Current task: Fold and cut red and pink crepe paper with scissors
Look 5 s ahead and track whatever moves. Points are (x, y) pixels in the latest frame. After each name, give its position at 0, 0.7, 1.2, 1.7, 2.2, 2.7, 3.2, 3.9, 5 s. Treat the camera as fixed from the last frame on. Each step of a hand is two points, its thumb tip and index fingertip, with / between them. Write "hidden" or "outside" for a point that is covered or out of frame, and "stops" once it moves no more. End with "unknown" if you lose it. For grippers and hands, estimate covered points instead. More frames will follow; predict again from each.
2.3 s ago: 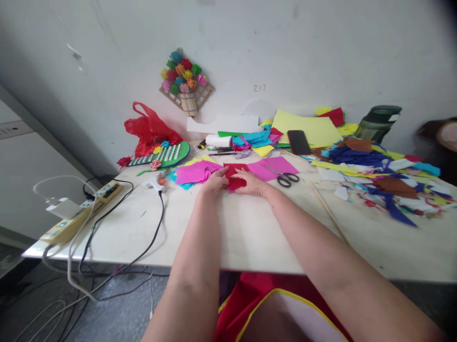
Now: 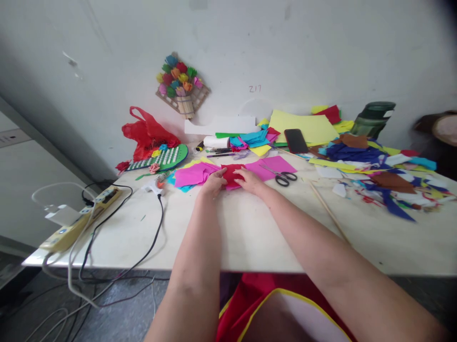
red crepe paper: (232, 177) (231, 178) (231, 179) (239, 172) (239, 170) (239, 176) (236, 176) (235, 176) (239, 168)

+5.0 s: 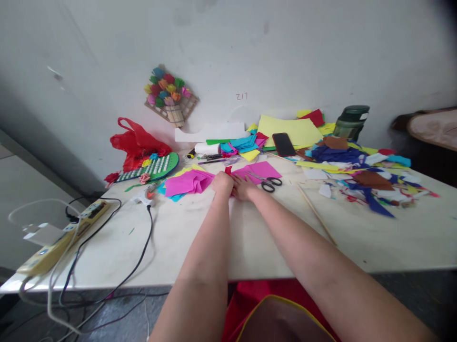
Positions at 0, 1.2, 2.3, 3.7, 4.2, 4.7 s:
right hand: (229, 190)/(227, 180) (231, 189)/(232, 177) (234, 187)/(233, 179) (256, 171)/(263, 168) (257, 175)/(265, 170) (258, 179)/(261, 173)

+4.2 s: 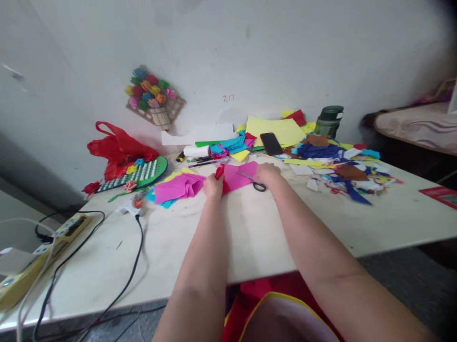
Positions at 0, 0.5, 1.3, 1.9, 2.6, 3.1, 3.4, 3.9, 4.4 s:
red crepe paper: (221, 176) (220, 175) (216, 173) (216, 173) (213, 170) stops
pink crepe paper sheet: (239, 177) (238, 176) (234, 174) (230, 175) (227, 171) (232, 171) stops
black-handled scissors: (254, 182) (252, 179) (245, 175) (245, 175) (244, 171) (249, 180) (254, 186) (240, 185) (236, 184)
left hand: (223, 176)/(219, 177) (222, 175)/(218, 178) (219, 174)/(216, 177) (219, 172)/(216, 174) (216, 167)/(214, 169) stops
right hand: (249, 174)/(256, 170) (250, 178)/(253, 173) (245, 179)/(243, 177) (233, 171)/(239, 176) (237, 165)/(238, 170) (246, 178)/(245, 185) (249, 187)/(249, 194) (234, 182)/(236, 191) (232, 180)/(233, 189)

